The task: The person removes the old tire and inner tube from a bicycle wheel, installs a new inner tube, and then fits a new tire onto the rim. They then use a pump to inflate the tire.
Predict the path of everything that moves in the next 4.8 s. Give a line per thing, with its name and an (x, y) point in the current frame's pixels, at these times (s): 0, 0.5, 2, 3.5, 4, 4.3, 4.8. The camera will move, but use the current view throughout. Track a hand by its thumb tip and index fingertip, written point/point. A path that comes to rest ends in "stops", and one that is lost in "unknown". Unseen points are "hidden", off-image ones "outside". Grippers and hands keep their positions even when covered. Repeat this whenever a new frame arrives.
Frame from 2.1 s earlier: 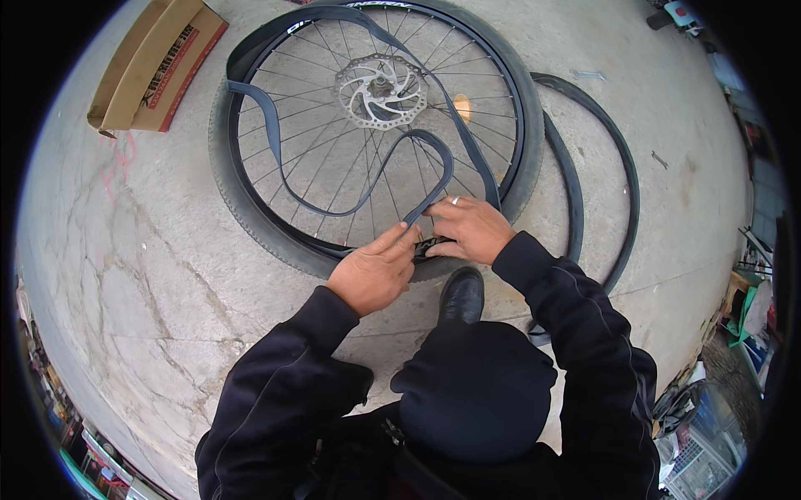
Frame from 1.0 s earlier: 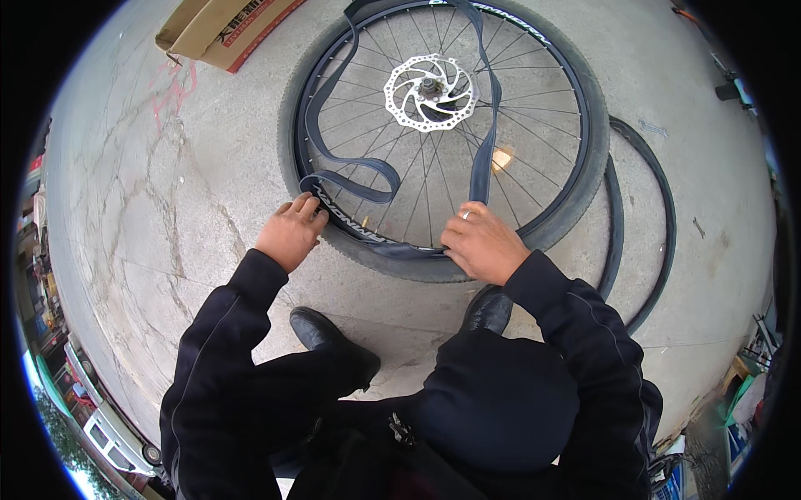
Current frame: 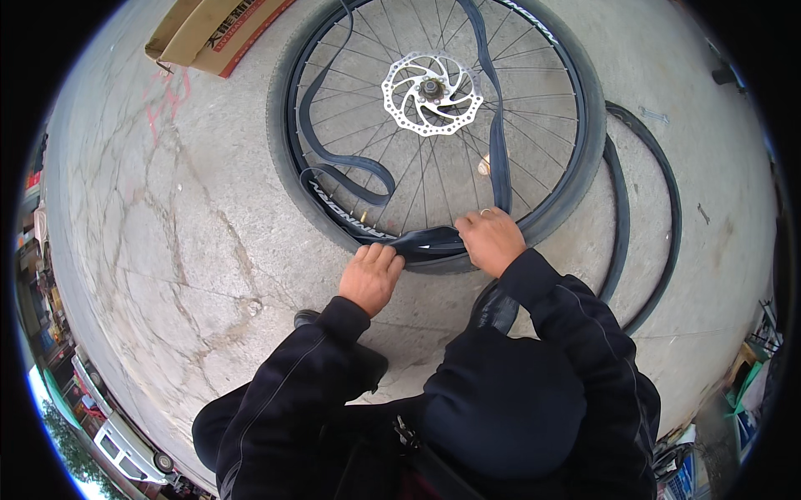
flat dark grey inner tube: (498, 169) (494, 157) (502, 157) (503, 148) (492, 154) (492, 146) (491, 143)
left hand: (396, 273)/(398, 260) (395, 272)/(400, 257) (374, 282)/(386, 250) (374, 260)/(369, 258) (371, 267)/(371, 250) (371, 266)/(368, 245) (351, 261)/(350, 240)
right hand: (466, 236)/(466, 233) (460, 247)/(463, 247) (464, 263)/(459, 256) (443, 271)/(442, 266) (440, 266)/(440, 264) (444, 268)/(445, 266) (439, 270)/(439, 268)

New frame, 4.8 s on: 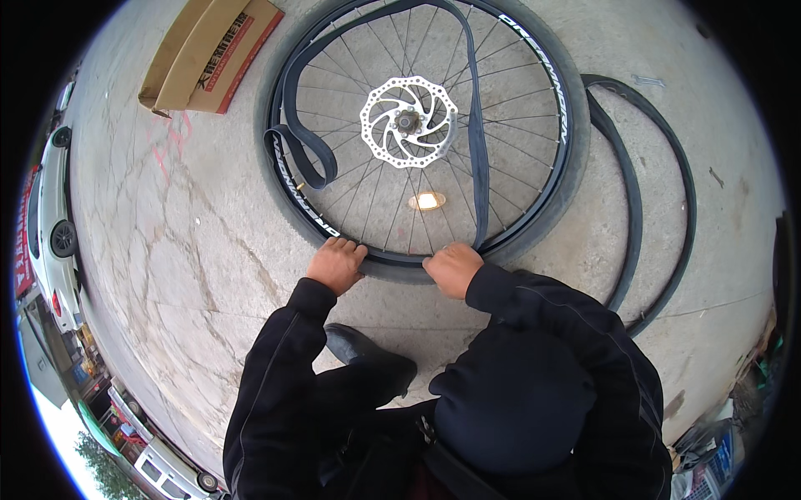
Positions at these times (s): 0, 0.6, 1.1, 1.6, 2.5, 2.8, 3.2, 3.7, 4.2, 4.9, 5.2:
flat dark grey inner tube: (478, 144) (468, 140) (458, 150) (453, 141) (483, 121) (488, 126) (486, 125) (459, 141) (461, 149) stops
left hand: (360, 277)/(356, 258) (327, 243)/(333, 225) (404, 280)/(408, 253) (405, 269)/(402, 255) (398, 282)/(413, 252) (399, 286)/(410, 260) (397, 288)/(395, 271) (358, 270)/(362, 244) (411, 288)/(416, 269) (410, 275)/(408, 270) (407, 283)/(404, 267)
right hand: (443, 276)/(443, 275) (470, 223)/(454, 210) (461, 275)/(460, 271) (453, 247)/(450, 246) (453, 271)/(445, 254) (439, 272)/(432, 261) (442, 276)/(438, 261) (463, 249)/(455, 244) (469, 257)/(471, 254) (453, 262)/(447, 263) (453, 262)/(446, 260)

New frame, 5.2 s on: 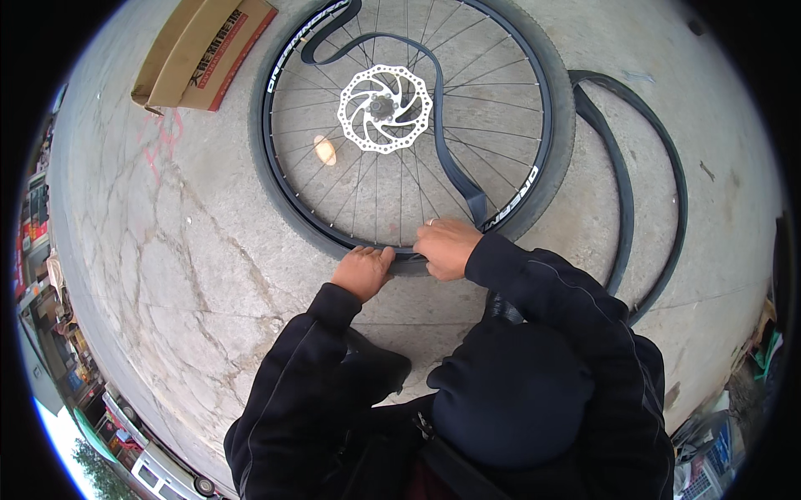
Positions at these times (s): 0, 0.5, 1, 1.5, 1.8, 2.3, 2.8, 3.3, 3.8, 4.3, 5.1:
bicycle wheel with tire and disc rotor: (398, 119) (407, 117) (408, 120) (405, 116) (406, 117) (408, 118) stops
flat dark grey inner tube: (441, 140) (420, 155) (453, 142) (457, 140) (457, 138) (456, 132) (450, 125) (495, 157) (490, 147) (490, 142) (490, 141)
left hand: (388, 278)/(384, 261) (346, 268)/(349, 250) (400, 292)/(405, 267) (405, 275)/(403, 262) (405, 275)/(404, 265) (398, 277)/(397, 260) (357, 279)/(366, 247) (427, 284)/(426, 258) (419, 278)/(416, 259) (422, 282)/(420, 264) (413, 283)/(408, 262)
right hand: (433, 254)/(426, 252) (446, 250)/(439, 242) (438, 257)/(441, 253) (442, 253)/(443, 249) (439, 247)/(437, 245) (447, 256)/(439, 249) (448, 181)/(438, 176) (475, 239)/(474, 233) (458, 258)/(450, 251) (453, 255)/(439, 258) (472, 274)/(469, 255)

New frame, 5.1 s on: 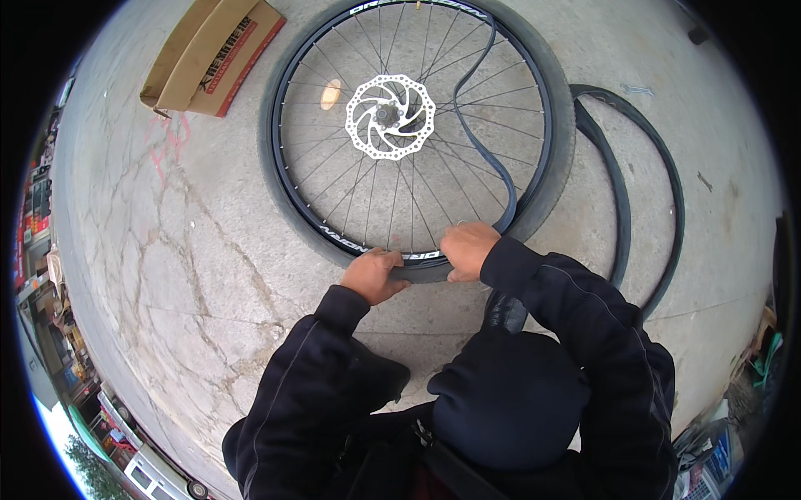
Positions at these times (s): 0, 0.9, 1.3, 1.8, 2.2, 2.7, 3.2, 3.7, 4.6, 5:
flat dark grey inner tube: (478, 145) (473, 178) (463, 197) (468, 202) (465, 213) (485, 193) (504, 209) (504, 215) (502, 223) (467, 248)
left hand: (402, 286)/(397, 265) (309, 246)/(316, 234) (391, 286)/(399, 269) (391, 277)/(390, 268) (383, 274)/(382, 266) (365, 271)/(363, 258) (375, 280)/(377, 266) (424, 281)/(426, 265) (419, 286)/(415, 273) (427, 291)/(420, 268)
right hand: (460, 276)/(457, 257) (476, 254)/(470, 246) (448, 251)/(443, 250) (436, 259)/(432, 261) (425, 266)/(420, 266) (450, 256)/(445, 246) (465, 246)/(465, 245) (469, 251)/(466, 252) (469, 270)/(465, 260) (501, 254)/(491, 224)

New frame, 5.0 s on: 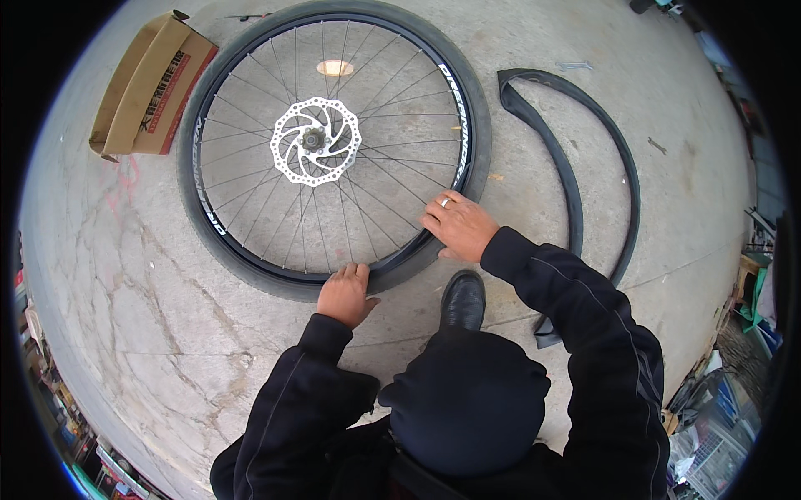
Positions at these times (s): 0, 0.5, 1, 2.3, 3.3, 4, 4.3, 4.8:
left hand: (375, 300)/(363, 278) (412, 292)/(411, 266) (408, 279)/(403, 267) (409, 292)/(401, 265) (301, 271)/(301, 277) (286, 277)/(286, 275) (286, 279)/(284, 273) (241, 271)/(253, 265)
right hand: (443, 251)/(427, 222) (447, 222)/(446, 222) (447, 228)/(444, 226) (447, 258)/(445, 232) (427, 245)/(436, 229) (411, 244)/(440, 238) (414, 243)/(444, 237) (403, 240)/(433, 235)

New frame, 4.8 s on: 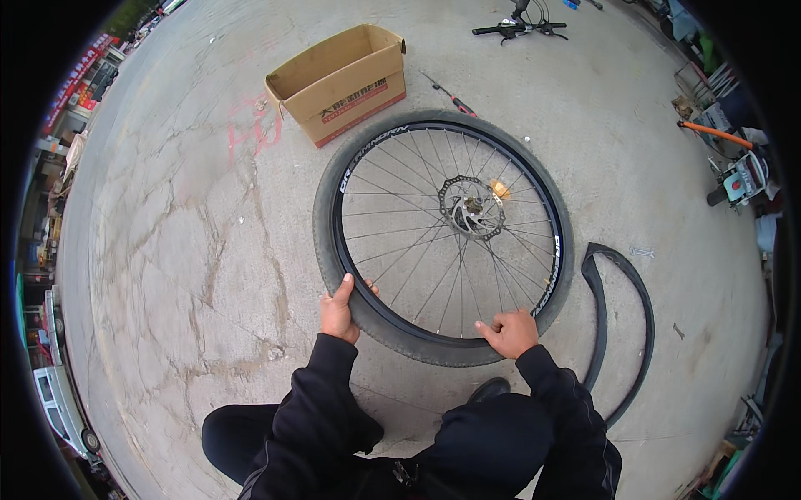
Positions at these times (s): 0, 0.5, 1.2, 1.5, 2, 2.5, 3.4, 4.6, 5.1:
bicycle wheel with tire and disc rotor: (456, 225) (475, 141) (514, 138) (490, 140) (459, 150) (437, 149) (385, 173) (294, 178) (272, 205)
left hand: (350, 271)/(357, 275) (344, 130)/(338, 127) (371, 110)/(373, 75) (318, 143)/(329, 98) (277, 173)/(285, 138) (245, 197)/(254, 170) (212, 225)/(224, 210) (213, 136)/(184, 111) (165, 194)/(144, 164)
right hand: (478, 324)/(498, 332) (571, 240)/(587, 201) (574, 51)/(581, 11) (582, 47)/(586, 26) (556, 43)/(554, 24) (571, 54)/(572, 42) (538, 90)/(533, 80) (403, 103)/(422, 69) (453, 178)/(466, 149)

